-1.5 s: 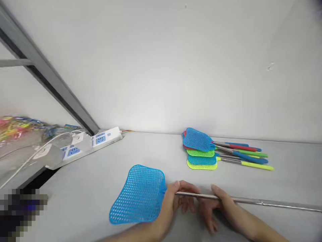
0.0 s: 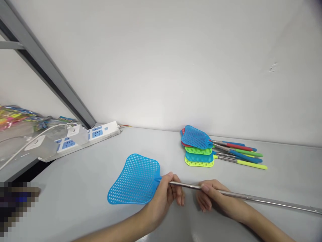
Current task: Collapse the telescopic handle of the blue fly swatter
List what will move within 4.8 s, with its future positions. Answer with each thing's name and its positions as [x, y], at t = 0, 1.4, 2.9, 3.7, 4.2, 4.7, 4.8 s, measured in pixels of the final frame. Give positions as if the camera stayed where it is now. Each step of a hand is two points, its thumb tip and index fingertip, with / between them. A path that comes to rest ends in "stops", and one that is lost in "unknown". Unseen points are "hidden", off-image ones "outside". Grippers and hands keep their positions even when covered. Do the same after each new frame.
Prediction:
left hand: [174, 170]/[179, 195] [184, 178]/[194, 199] [185, 174]/[195, 183] [184, 174]/[199, 192] [185, 176]/[195, 198] [185, 175]/[197, 199] [186, 176]/[198, 200]
right hand: [200, 183]/[209, 209] [200, 183]/[201, 204] [198, 186]/[195, 204] [198, 186]/[196, 206] [197, 189]/[197, 207] [197, 185]/[196, 206] [197, 185]/[197, 205]

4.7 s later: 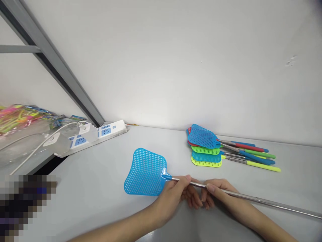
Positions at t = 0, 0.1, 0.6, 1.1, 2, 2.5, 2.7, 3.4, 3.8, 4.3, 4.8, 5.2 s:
blue telescopic fly swatter: [204, 186] [204, 185] [205, 183] [206, 175] [205, 176] [204, 182] [203, 183] [208, 182] [207, 187] [211, 191] [213, 197] [213, 203]
left hand: [192, 173]/[205, 198] [193, 174]/[205, 199] [189, 172]/[203, 203] [205, 204]/[213, 205] [194, 194]/[195, 176] [185, 184]/[174, 189] [183, 185]/[170, 190] [183, 183]/[173, 192] [182, 186]/[173, 196] [189, 192]/[180, 200] [191, 197]/[182, 206] [190, 203]/[189, 213]
right hand: [205, 185]/[203, 205] [205, 184]/[204, 204] [207, 179]/[204, 200] [211, 170]/[210, 189] [210, 172]/[211, 192] [209, 179]/[206, 197] [209, 175]/[205, 197] [216, 169]/[221, 200] [215, 174]/[216, 206] [215, 178]/[209, 207] [211, 186]/[206, 212] [209, 194]/[204, 221]

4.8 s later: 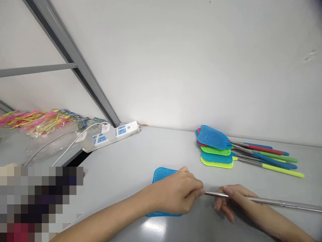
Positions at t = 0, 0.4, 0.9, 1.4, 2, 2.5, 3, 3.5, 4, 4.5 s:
blue telescopic fly swatter: [223, 195] [223, 201] [223, 197] [223, 174] [219, 156] [219, 154] [220, 159] [219, 162] [220, 164] [218, 166]
left hand: [201, 194]/[191, 200] [199, 199]/[198, 208] [202, 198]/[198, 204] [195, 175]/[195, 173] [182, 154]/[177, 156] [180, 153]/[179, 158] [183, 158]/[181, 166] [181, 160]/[179, 168] [185, 161]/[177, 171] [183, 162]/[175, 171]
right hand: [221, 184]/[216, 210] [218, 192]/[214, 218] [218, 186]/[211, 213] [224, 164]/[228, 177] [246, 148]/[254, 159] [268, 141]/[267, 159] [264, 145]/[269, 168] [259, 149]/[265, 172] [255, 150]/[263, 174] [253, 152]/[261, 178]

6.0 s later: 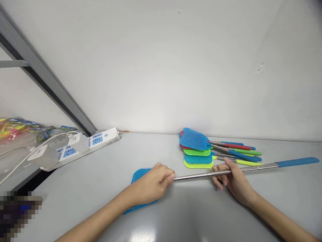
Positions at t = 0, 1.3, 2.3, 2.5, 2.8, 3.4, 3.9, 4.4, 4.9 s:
left hand: [175, 175]/[166, 187] [181, 182]/[170, 189] [179, 185]/[168, 193] [179, 184]/[169, 192] stops
right hand: [224, 157]/[229, 184] [217, 158]/[225, 183] [211, 164]/[219, 187] [211, 164]/[219, 187] [211, 164]/[218, 186] [211, 162]/[222, 187] [212, 160]/[227, 185] [214, 159]/[226, 183] [211, 161]/[220, 185]

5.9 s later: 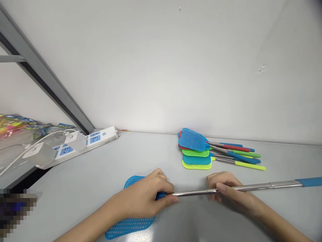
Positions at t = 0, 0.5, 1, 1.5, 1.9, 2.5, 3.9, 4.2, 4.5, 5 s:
blue telescopic fly swatter: [207, 192] [205, 194] [206, 189] [204, 190] [201, 192] [208, 183] [195, 181] [198, 194] [197, 198] [198, 208]
left hand: [176, 201]/[163, 207] [172, 199]/[161, 206] [176, 192]/[164, 202] [178, 189]/[168, 201] [180, 194]/[172, 205] [179, 188]/[167, 197] [171, 183]/[159, 191] [176, 190]/[164, 198] [177, 194]/[168, 204] [180, 204]/[175, 212]
right hand: [215, 185]/[216, 207] [208, 182]/[222, 222] [211, 179]/[227, 213] [209, 176]/[226, 213] [206, 177]/[221, 219] [209, 175]/[219, 196] [213, 175]/[205, 171] [203, 196]/[210, 213] [198, 196]/[202, 213] [195, 205]/[206, 225]

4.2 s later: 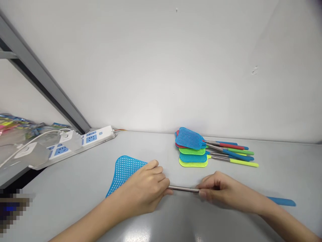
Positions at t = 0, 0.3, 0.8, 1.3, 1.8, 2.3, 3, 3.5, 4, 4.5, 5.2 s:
blue telescopic fly swatter: [194, 190] [192, 195] [193, 204] [194, 208] [194, 207] [195, 196] [194, 191] [195, 192] [196, 188] [194, 186] [191, 178]
left hand: [172, 187]/[160, 196] [174, 191]/[164, 201] [177, 201]/[172, 209] [181, 211]/[177, 216] [186, 208]/[178, 214] [177, 200]/[169, 201] [172, 194]/[165, 200] [172, 193]/[166, 198] [173, 192]/[166, 198] [170, 189]/[165, 197] [170, 178]/[165, 185]
right hand: [198, 192]/[206, 209] [194, 193]/[198, 209] [191, 201]/[202, 220] [189, 202]/[202, 225] [191, 205]/[196, 225] [201, 199]/[204, 206] [201, 194]/[200, 203] [201, 194]/[201, 202] [217, 192]/[220, 199] [219, 188]/[226, 198] [212, 179]/[227, 191]

